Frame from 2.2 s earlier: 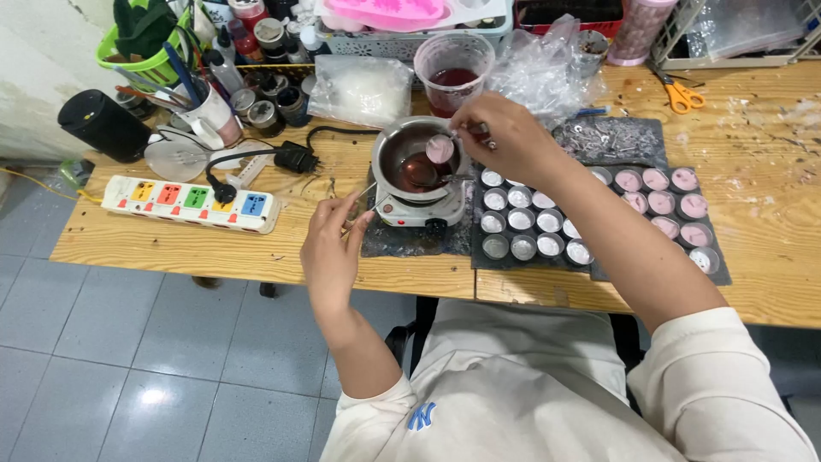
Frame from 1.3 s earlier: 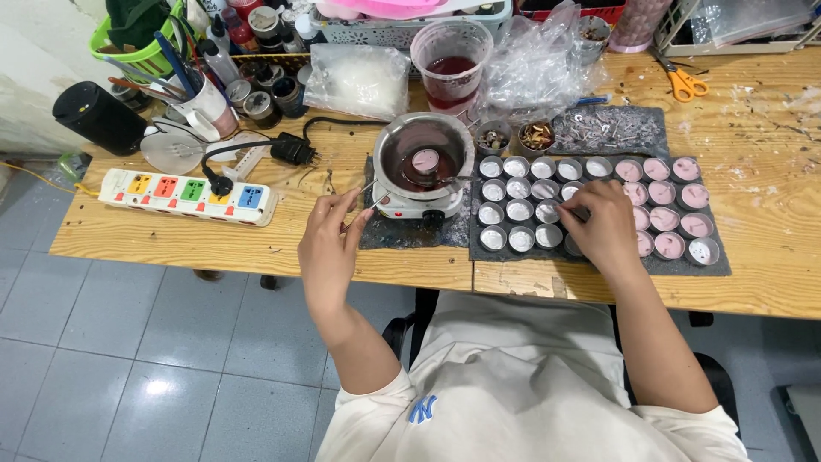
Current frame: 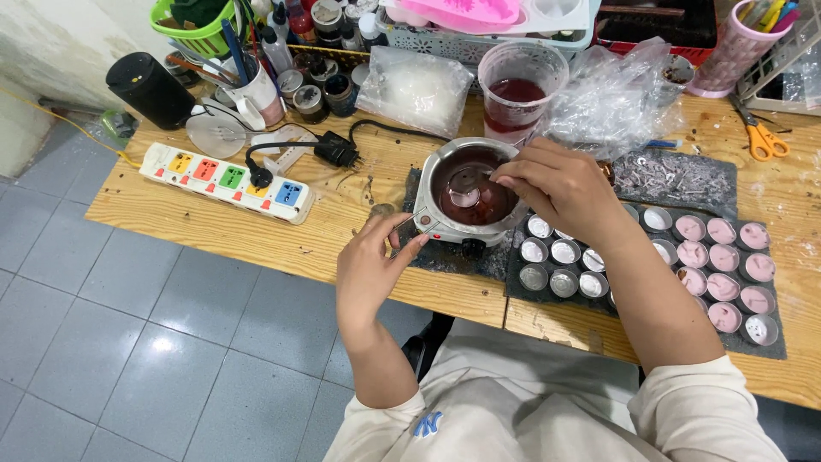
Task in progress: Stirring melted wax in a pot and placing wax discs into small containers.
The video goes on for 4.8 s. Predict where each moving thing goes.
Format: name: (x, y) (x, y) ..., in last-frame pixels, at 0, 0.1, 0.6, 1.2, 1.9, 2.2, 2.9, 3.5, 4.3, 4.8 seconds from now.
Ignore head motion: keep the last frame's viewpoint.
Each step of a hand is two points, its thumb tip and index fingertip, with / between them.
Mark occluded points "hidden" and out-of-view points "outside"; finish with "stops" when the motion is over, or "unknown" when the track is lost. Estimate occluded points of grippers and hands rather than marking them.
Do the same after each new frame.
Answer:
metal spoon: (480, 181) (481, 178) (488, 168) (501, 161) (494, 179) (496, 173) (495, 173) (495, 160) (496, 183) (494, 177)
right hand: (505, 184)/(505, 175) (509, 175)/(507, 170) (527, 146)/(517, 153) (551, 127)/(536, 138) (538, 135)/(525, 150) (545, 132)/(532, 146) (526, 150)/(521, 157) (538, 139)/(527, 146) (513, 195)/(507, 185) (518, 198)/(511, 187)

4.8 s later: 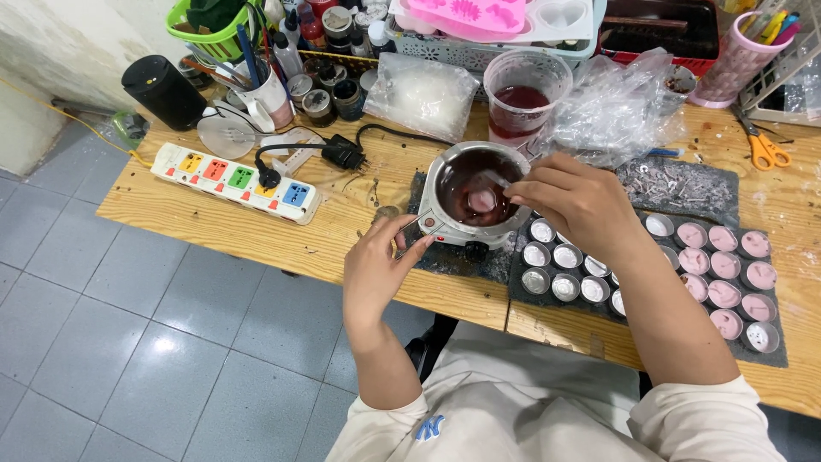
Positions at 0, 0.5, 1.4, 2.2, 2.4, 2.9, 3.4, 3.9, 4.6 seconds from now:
pink wax disc: (481, 200) (469, 195) (468, 207) (467, 195) (458, 203) (469, 211) (472, 214) (476, 199) (486, 205)
small tealight cup: (481, 200) (469, 195) (468, 207) (467, 195) (458, 203) (469, 211) (472, 214) (476, 199) (486, 205)
right hand: (521, 202)/(515, 191) (518, 186)/(523, 180) (554, 139)/(540, 152) (515, 177)/(518, 177) (540, 145)/(533, 157) (542, 149)/(534, 156) (539, 168)/(531, 170) (519, 192)/(516, 182) (513, 193)/(509, 186)

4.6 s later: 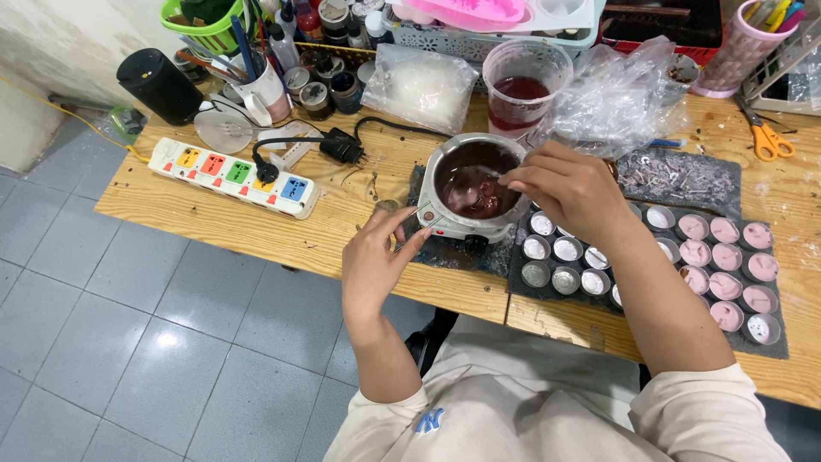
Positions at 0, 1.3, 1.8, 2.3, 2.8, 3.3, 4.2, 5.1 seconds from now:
metal spoon: (494, 184) (492, 190) (496, 168) (504, 155) (475, 188) (502, 159) (494, 164) (495, 177)
pink wax disc: (486, 198) (485, 201) (480, 184) (458, 185) (460, 188) (468, 189) (459, 185) (466, 191)
small tealight cup: (486, 198) (485, 201) (480, 184) (458, 185) (460, 188) (468, 189) (459, 185) (466, 191)
right hand: (514, 185)/(510, 177) (507, 190)/(505, 182) (517, 166)/(519, 166) (536, 158)/(532, 159) (491, 201)/(481, 184) (523, 166)/(521, 161) (514, 193)/(505, 178) (513, 193)/(509, 183)

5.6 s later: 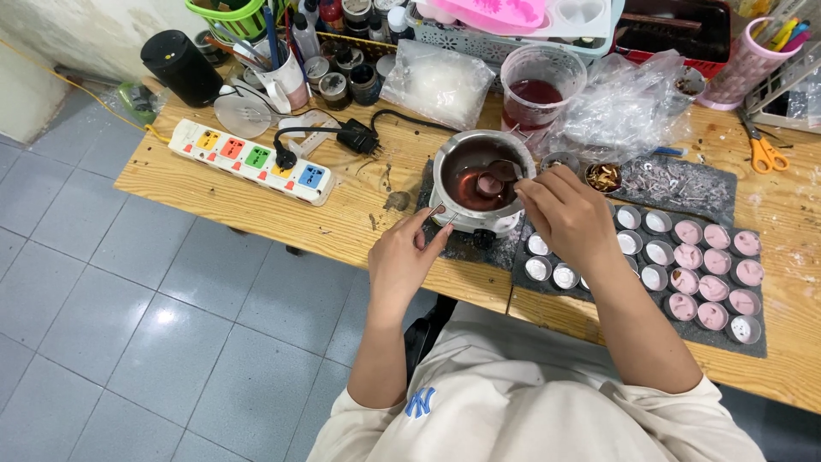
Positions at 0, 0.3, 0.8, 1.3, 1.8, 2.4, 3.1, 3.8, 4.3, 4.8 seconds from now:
metal spoon: (509, 177) (503, 170) (506, 189) (506, 201) stops
metal tweezers: hidden (628, 266) (628, 267) (627, 268) (640, 208) (484, 169) (513, 180) (505, 155) (562, 180) (565, 181)
pink wax disc: (489, 186) (479, 183) (465, 186) (465, 186) (465, 186) (462, 184) (493, 195) (482, 182) stops
small tealight cup: (489, 186) (479, 183) (465, 186) (465, 186) (465, 186) (462, 184) (479, 178) (480, 171) (522, 184) (518, 181)
left hand: (452, 231)/(431, 210) (452, 231)/(432, 209) (453, 232)/(435, 212) (443, 227)/(428, 204) (433, 216)/(420, 190) stops
right hand: (521, 192)/(523, 184) (513, 190)/(512, 182) (529, 183)/(531, 181) (597, 238)/(618, 228) (612, 208)/(613, 190) (511, 173)/(493, 170) (544, 172)/(525, 165) (528, 151)/(520, 146) (576, 186)/(579, 181) (581, 185)/(583, 184)

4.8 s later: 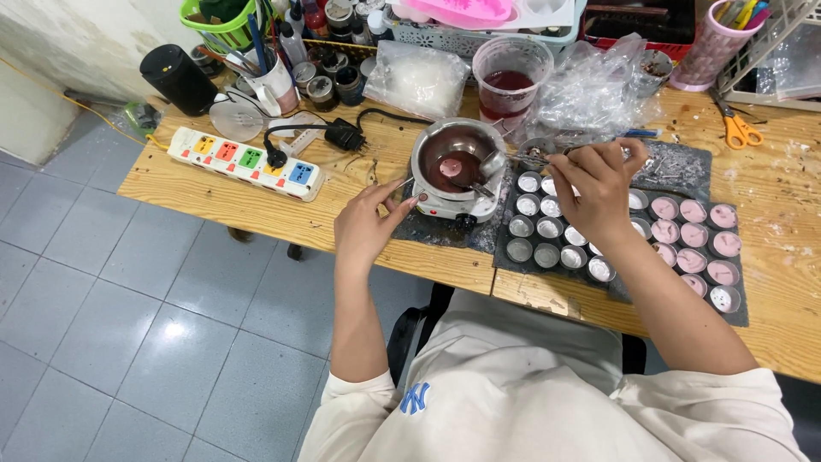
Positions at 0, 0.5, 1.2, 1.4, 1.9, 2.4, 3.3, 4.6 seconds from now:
metal spoon: (477, 187) (477, 187) (477, 187) (477, 187) (477, 187) (477, 187) (490, 136) (475, 158)
metal tweezers: (530, 158) (532, 155) (697, 219) (679, 259) (687, 248) (619, 221) hidden hidden
small tealight cup: (493, 164) (496, 158) (659, 233) (646, 276) (644, 271) hidden hidden hidden
right hand: (552, 165)/(553, 163) (553, 162)/(556, 161) (739, 225)/(722, 211) (718, 275)/(685, 259) (703, 268)/(695, 254) (612, 234)/(618, 231) (511, 143)/(506, 135) (501, 164)/(495, 158)

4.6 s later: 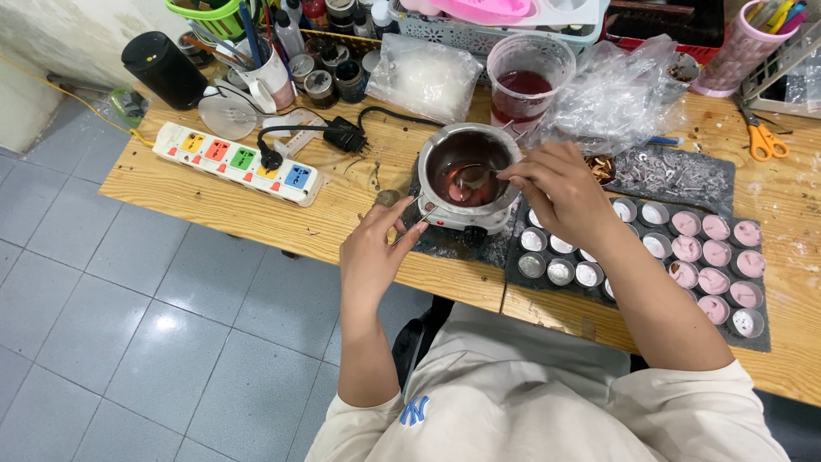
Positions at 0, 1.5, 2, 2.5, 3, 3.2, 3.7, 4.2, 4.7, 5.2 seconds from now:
metal spoon: (486, 175) (494, 173) (489, 174) (490, 176) (489, 168) (502, 167) (498, 159) (506, 156) (491, 168) (488, 169)
pink wax disc: (462, 190) (477, 187) (469, 189) (455, 190) (466, 178) (463, 180) (453, 189) (463, 179) (455, 175) (451, 174)
right hand: (514, 182)/(508, 176) (522, 185)/(510, 175) (511, 178)/(508, 175) (512, 177)/(503, 172) (514, 173)/(508, 169) (527, 164)/(524, 163) (529, 174)/(525, 170) (537, 160)/(530, 158) (517, 159)/(514, 160) (507, 158)/(505, 159)

